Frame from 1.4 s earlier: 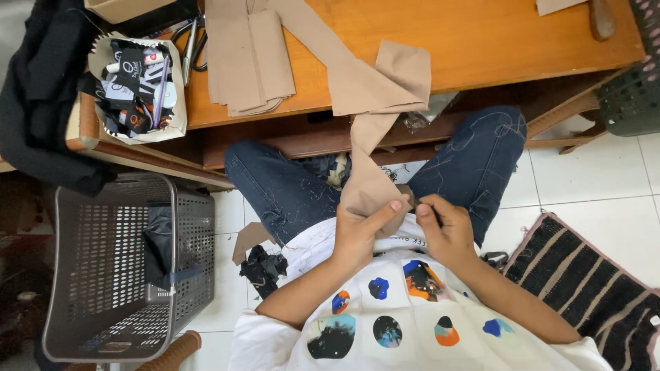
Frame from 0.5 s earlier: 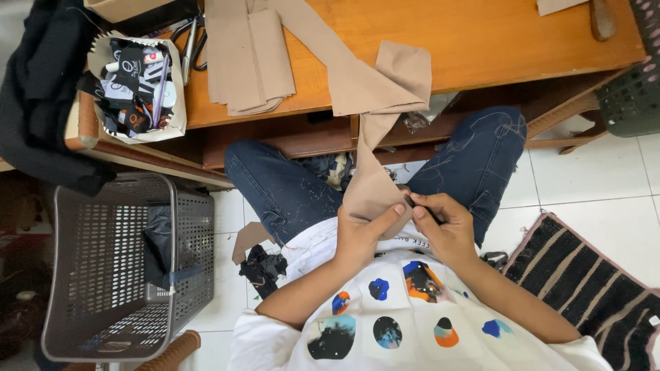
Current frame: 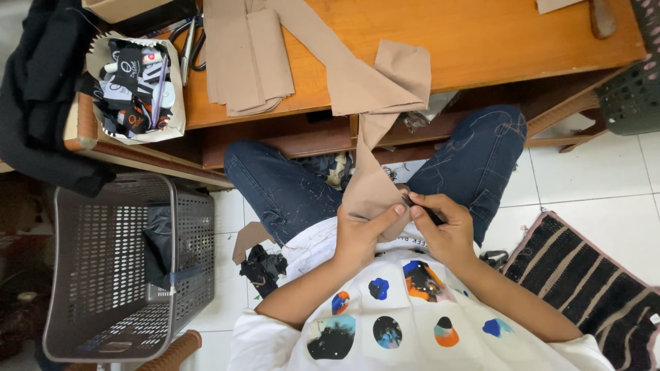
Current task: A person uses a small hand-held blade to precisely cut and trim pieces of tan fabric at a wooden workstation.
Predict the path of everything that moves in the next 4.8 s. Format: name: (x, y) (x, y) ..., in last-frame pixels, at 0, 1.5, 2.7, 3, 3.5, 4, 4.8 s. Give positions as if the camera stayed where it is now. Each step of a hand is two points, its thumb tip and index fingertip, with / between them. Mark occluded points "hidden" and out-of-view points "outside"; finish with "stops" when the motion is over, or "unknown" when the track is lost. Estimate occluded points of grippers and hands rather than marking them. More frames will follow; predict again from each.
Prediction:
long tan fabric strip: (369, 165) (369, 166) (378, 173) (367, 177) (377, 193) (350, 175) (349, 194)
small black thread snips: (425, 209) (425, 208) (442, 209) (443, 210) (437, 212) (441, 214) (433, 213)
left hand: (410, 207)/(397, 192) (409, 209)/(398, 186) (403, 220)/(392, 181) (378, 198)/(331, 152) (397, 208)/(393, 175) (321, 176)/(243, 147) (284, 207)/(361, 163)
right hand: (412, 205)/(409, 195) (416, 207)/(409, 198) (417, 209)/(419, 210) (419, 211)/(421, 212) (414, 212)/(416, 212) (416, 212)/(418, 213) (410, 214)/(408, 216)

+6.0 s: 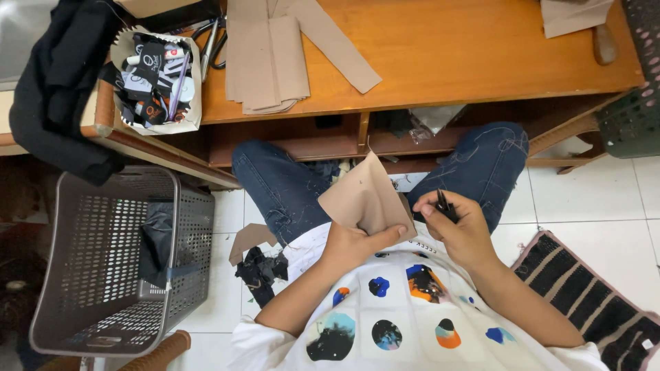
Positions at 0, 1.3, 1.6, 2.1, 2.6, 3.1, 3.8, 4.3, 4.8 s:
long tan fabric strip: (367, 201) (354, 193) (354, 193) (363, 196) (361, 195) (357, 195) (360, 193) (361, 193) (383, 210)
small black thread snips: (445, 207) (414, 227) (414, 227) (429, 223) (440, 216) (424, 220) (416, 216) (424, 217) (429, 211)
left hand: (413, 230)/(392, 207) (423, 226)/(392, 210) (422, 227)/(390, 211) (400, 217)/(385, 191) (418, 225)/(387, 196) (412, 222)/(382, 196) (414, 219)/(390, 194) (412, 222)/(395, 199) (405, 227)/(405, 205)
right hand: (424, 207)/(421, 208) (417, 215)/(419, 248) (418, 212)/(420, 247) (432, 205)/(425, 235) (411, 218)/(412, 209) (431, 211)/(419, 229) (424, 211)/(421, 235) (433, 204)/(423, 229) (438, 201)/(424, 222)

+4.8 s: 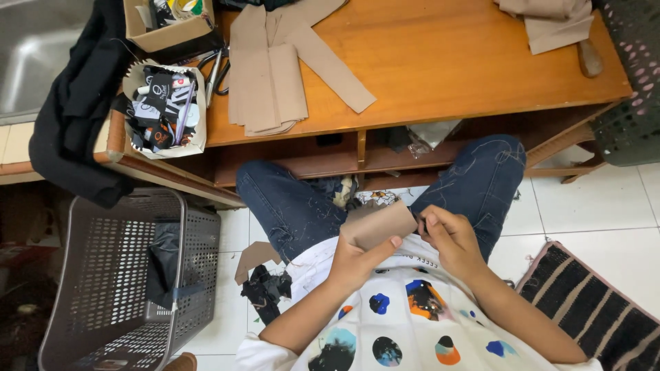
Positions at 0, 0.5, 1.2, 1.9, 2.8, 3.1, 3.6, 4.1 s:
small black thread snips: (424, 224) (424, 230) (419, 233) (419, 239) (414, 248) (414, 248) (426, 238) (449, 237)
left hand: (399, 239)/(399, 218) (401, 236)/(401, 218) (399, 231)/(400, 214) (408, 230)/(406, 216) (408, 223)/(408, 215) (408, 224)/(410, 215) (406, 224)/(402, 207) (378, 247)/(370, 178)
right hand: (431, 214)/(420, 234) (431, 219)/(420, 237) (424, 218)/(415, 245) (419, 221)/(414, 249) (417, 227)/(408, 254) (417, 227)/(408, 253) (432, 218)/(413, 239) (419, 241)/(424, 234)

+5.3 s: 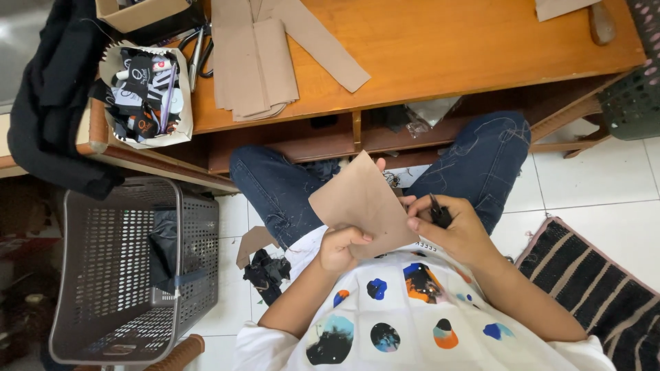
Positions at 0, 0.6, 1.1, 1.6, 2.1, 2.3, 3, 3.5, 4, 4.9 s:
long tan fabric strip: (364, 204) (366, 206) (356, 199) (346, 201) (353, 198) (378, 204) (380, 203) (372, 201) stops
small black thread snips: (439, 212) (444, 199) (491, 181) (500, 167) (419, 211) (431, 205) (446, 194) (429, 229) (421, 222) (417, 219)
left hand: (373, 236)/(380, 194) (362, 239)/(368, 216) (346, 223)/(371, 160) (324, 215)/(364, 163) (284, 176)/(359, 157) (350, 200)/(372, 201) (395, 222)/(391, 195) (390, 226)/(381, 196) (392, 224)/(386, 191) (396, 219)/(392, 190)
right hand: (403, 221)/(403, 214) (410, 201)/(412, 196) (467, 175)/(460, 179) (481, 159)/(478, 164) (395, 215)/(398, 217) (407, 210)/(410, 211) (421, 191)/(422, 191) (429, 210)/(417, 230) (423, 204)/(411, 228) (424, 201)/(405, 225)

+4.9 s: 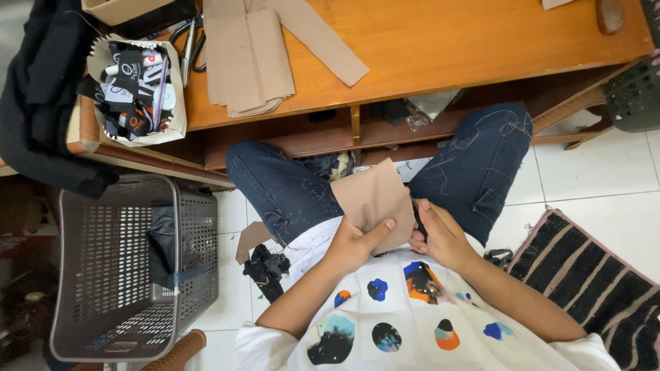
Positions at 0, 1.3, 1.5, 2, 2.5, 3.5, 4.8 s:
long tan fabric strip: (373, 203) (373, 201) (372, 200) (351, 181) (338, 168) (351, 185) (365, 196)
small black thread snips: (418, 218) (429, 201) (438, 219) (436, 222) (422, 202) (425, 195) (457, 184)
left hand: (396, 220)/(391, 190) (392, 223)/(390, 191) (360, 230)/(365, 188) (351, 198)/(336, 146) (327, 187)/(284, 138) (369, 222)/(357, 171) (343, 203)/(355, 174)
right hand: (424, 200)/(405, 224) (418, 208)/(414, 201) (407, 218)/(409, 222) (413, 225)/(422, 230) (413, 209)/(415, 211) (390, 198)/(393, 194) (434, 184)/(423, 187)

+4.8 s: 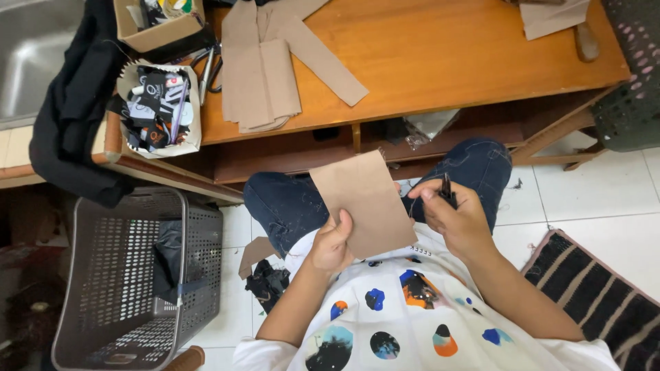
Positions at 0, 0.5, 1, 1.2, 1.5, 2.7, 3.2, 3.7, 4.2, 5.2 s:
long tan fabric strip: (363, 203) (355, 202) (353, 201) (352, 201) (353, 201) (355, 210) (355, 206) (355, 208) (357, 207) (334, 191)
small black thread snips: (447, 192) (428, 239) (416, 235) (415, 236) (415, 238) (417, 234) (415, 233) (414, 231) (419, 227) (469, 204)
left hand: (343, 210)/(354, 184) (334, 202)/(362, 172) (331, 204)/(364, 175) (331, 203)/(363, 174) (333, 204)/(364, 174) (334, 209)/(361, 190) (333, 197)/(369, 176) (334, 200)/(363, 181) (335, 204)/(365, 185) (343, 196)/(342, 172)
right hand: (425, 191)/(416, 194) (427, 220)/(415, 238) (415, 217)/(409, 247) (416, 218)/(411, 249) (416, 218)/(413, 249) (416, 214)/(410, 247) (416, 214)/(408, 247) (419, 214)/(407, 248) (427, 209)/(408, 238) (441, 197)/(436, 197)

